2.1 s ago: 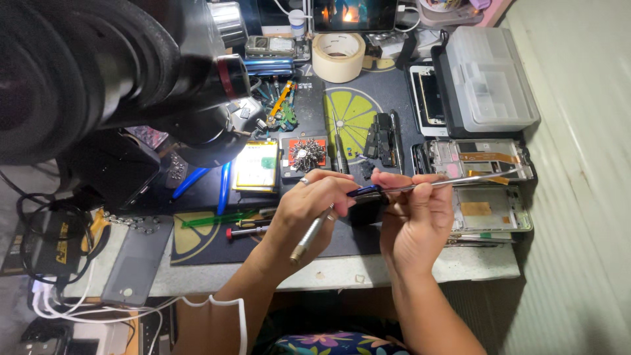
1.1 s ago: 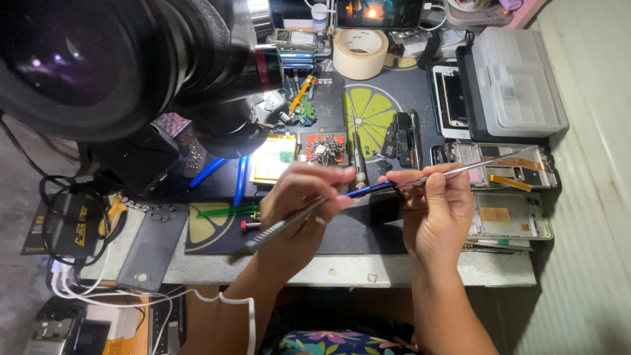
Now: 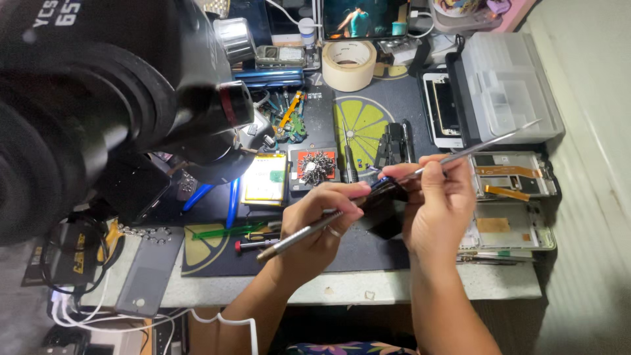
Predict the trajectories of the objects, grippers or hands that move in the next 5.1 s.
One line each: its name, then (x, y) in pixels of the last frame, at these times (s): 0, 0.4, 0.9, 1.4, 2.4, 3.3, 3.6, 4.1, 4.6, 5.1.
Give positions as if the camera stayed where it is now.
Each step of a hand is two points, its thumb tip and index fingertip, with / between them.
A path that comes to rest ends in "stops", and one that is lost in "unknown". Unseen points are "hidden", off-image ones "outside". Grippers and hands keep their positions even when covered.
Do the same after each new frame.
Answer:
silver knurled precision knife with brass end: (308, 232) (297, 233) (268, 251) (261, 250) (272, 259) (273, 254) (303, 231) (293, 167) (287, 170) (287, 178)
long thin metal pry tool: (465, 152) (420, 175) (362, 224) (381, 235) (380, 234) (387, 224) (382, 215) (367, 173) (356, 159) (357, 161)
dark blue smartphone: (392, 205) (393, 215) (383, 238) (377, 244) (369, 245) (369, 241) (371, 239) (371, 224) stops
left hand: (360, 212)/(353, 205) (345, 219)/(334, 209) (306, 243)/(293, 236) (303, 244)/(281, 234) (314, 247)/(291, 244) (314, 243)/(292, 241) (324, 235)/(314, 221) (318, 197)/(302, 160) (315, 195)/(298, 168) (316, 200)/(299, 181)
right hand: (432, 164)/(428, 163) (385, 185)/(386, 186) (344, 222)/(348, 224) (352, 230)/(353, 229) (351, 228)/(352, 229) (353, 222)/(355, 224) (351, 215)/(353, 217) (345, 188)/(348, 191) (342, 183)/(342, 186) (344, 179)/(343, 183)

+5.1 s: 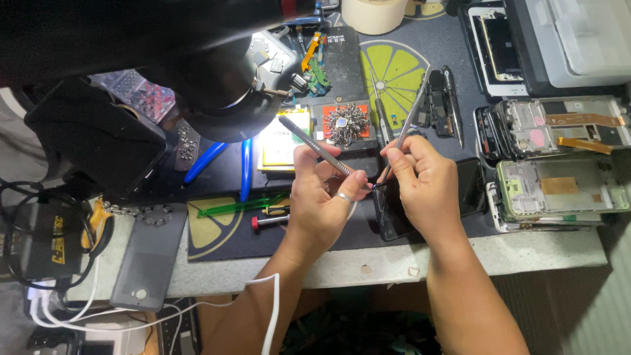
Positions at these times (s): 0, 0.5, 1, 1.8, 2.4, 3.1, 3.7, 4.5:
silver knurled precision knife with brass end: (319, 150) (313, 157) (317, 159) (342, 192) (307, 184) (315, 236) (311, 233) (307, 245)
long thin metal pry tool: (407, 124) (410, 122) (412, 122) (412, 119) (423, 119) (433, 220) (448, 239) (462, 224)
dark blue smartphone: (430, 197) (429, 196) (430, 196) (431, 198) (438, 202) (446, 214) (439, 226) (442, 227)
left hand: (358, 177)/(334, 153) (358, 179)/(332, 158) (361, 180)/(335, 161) (378, 196)/(354, 184) (361, 189)/(332, 178) (362, 224)/(354, 217) (353, 224)/(344, 218) (358, 233)/(344, 228)
right hand: (391, 149)/(387, 154) (393, 148)/(389, 153) (394, 146)/(388, 151) (394, 147)/(390, 150) (403, 147)/(397, 151) (408, 207)/(405, 204) (408, 228)/(409, 221) (409, 220)/(409, 218)

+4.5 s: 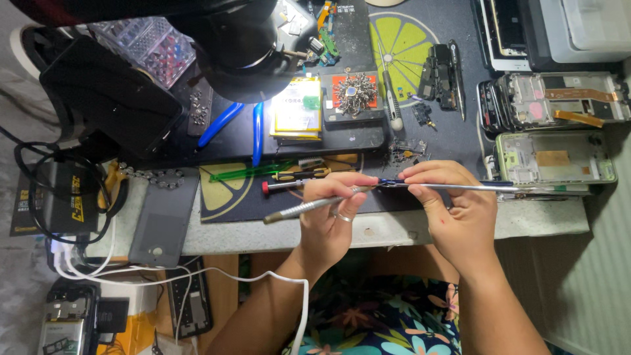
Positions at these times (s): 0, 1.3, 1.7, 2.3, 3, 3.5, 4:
silver knurled precision knife with brass end: (312, 205) (435, 220) (417, 141) (373, 176) (331, 175) (321, 178) (317, 177)
left hand: (362, 195)/(348, 189) (402, 214)/(410, 195) (393, 177)/(396, 160) (378, 183)/(383, 171) (372, 179)/(369, 173) (370, 179)/(356, 172) (370, 177)/(351, 172)

